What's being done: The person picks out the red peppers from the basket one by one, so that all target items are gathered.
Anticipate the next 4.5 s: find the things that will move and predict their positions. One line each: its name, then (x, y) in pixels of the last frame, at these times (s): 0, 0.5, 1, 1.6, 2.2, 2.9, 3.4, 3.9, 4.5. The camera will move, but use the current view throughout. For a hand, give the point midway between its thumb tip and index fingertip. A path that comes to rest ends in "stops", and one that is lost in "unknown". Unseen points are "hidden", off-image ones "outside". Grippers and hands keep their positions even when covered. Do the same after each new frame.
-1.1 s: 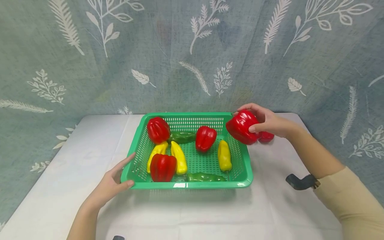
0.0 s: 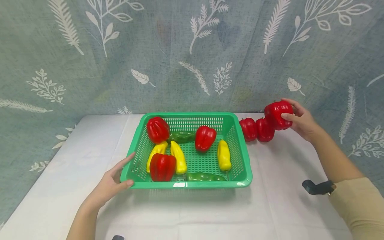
red bell pepper: (280, 115) (286, 119) (287, 127) (285, 129) stops
right hand: (273, 107) (281, 110) (282, 117) (279, 120) (280, 121) (282, 116) (283, 111) (281, 105) (265, 92)

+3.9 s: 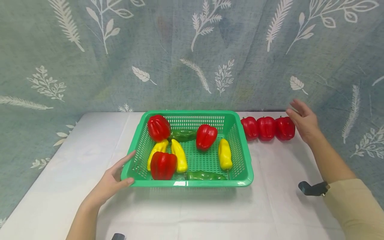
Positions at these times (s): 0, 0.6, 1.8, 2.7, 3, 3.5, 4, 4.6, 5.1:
right hand: (283, 104) (268, 91) (230, 76) (205, 86) (204, 93) (194, 108) (191, 123) (195, 136) (194, 141)

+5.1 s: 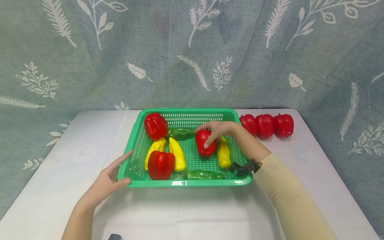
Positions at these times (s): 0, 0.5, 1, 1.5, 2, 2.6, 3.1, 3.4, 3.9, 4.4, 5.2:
red bell pepper: (206, 143) (201, 133) (197, 127) (198, 122) (207, 118) (226, 117) (246, 119) (258, 121) (281, 128) (296, 137) (295, 153)
right hand: (192, 140) (189, 128) (185, 121) (185, 116) (195, 111) (215, 110) (234, 113) (246, 116) (270, 122) (285, 131) (283, 146)

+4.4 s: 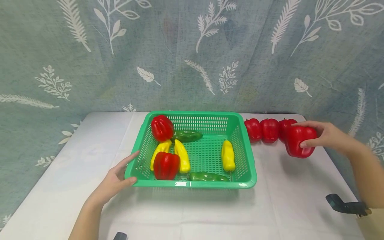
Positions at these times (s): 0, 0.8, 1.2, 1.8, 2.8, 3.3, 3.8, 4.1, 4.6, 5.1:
red bell pepper: (301, 141) (300, 157) (298, 159) (299, 159) (293, 153) stops
right hand: (290, 136) (288, 150) (288, 153) (292, 154) (297, 140) (291, 130) (268, 124) (255, 118) (241, 110) (222, 104)

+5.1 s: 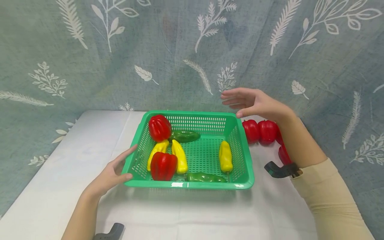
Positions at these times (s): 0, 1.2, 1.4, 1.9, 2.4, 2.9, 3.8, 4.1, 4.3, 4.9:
red bell pepper: (164, 167) (164, 167) (164, 167) (164, 167) (164, 167) (164, 167) (161, 167) (161, 167) (162, 166) (160, 158)
right hand: (222, 105) (180, 112) (173, 117) (160, 131) (154, 148) (155, 159) (149, 160) (150, 163) (150, 164) (149, 154)

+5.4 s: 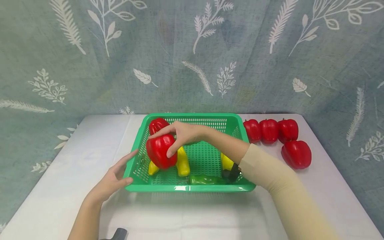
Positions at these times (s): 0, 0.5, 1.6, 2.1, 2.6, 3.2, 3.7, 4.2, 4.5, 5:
red bell pepper: (162, 151) (166, 146) (190, 138) (206, 140) (226, 138) (252, 142) (274, 142) (278, 153) (276, 159) (273, 163)
right hand: (151, 147) (155, 141) (179, 134) (196, 135) (216, 133) (244, 138) (264, 138) (270, 148) (267, 154) (264, 158)

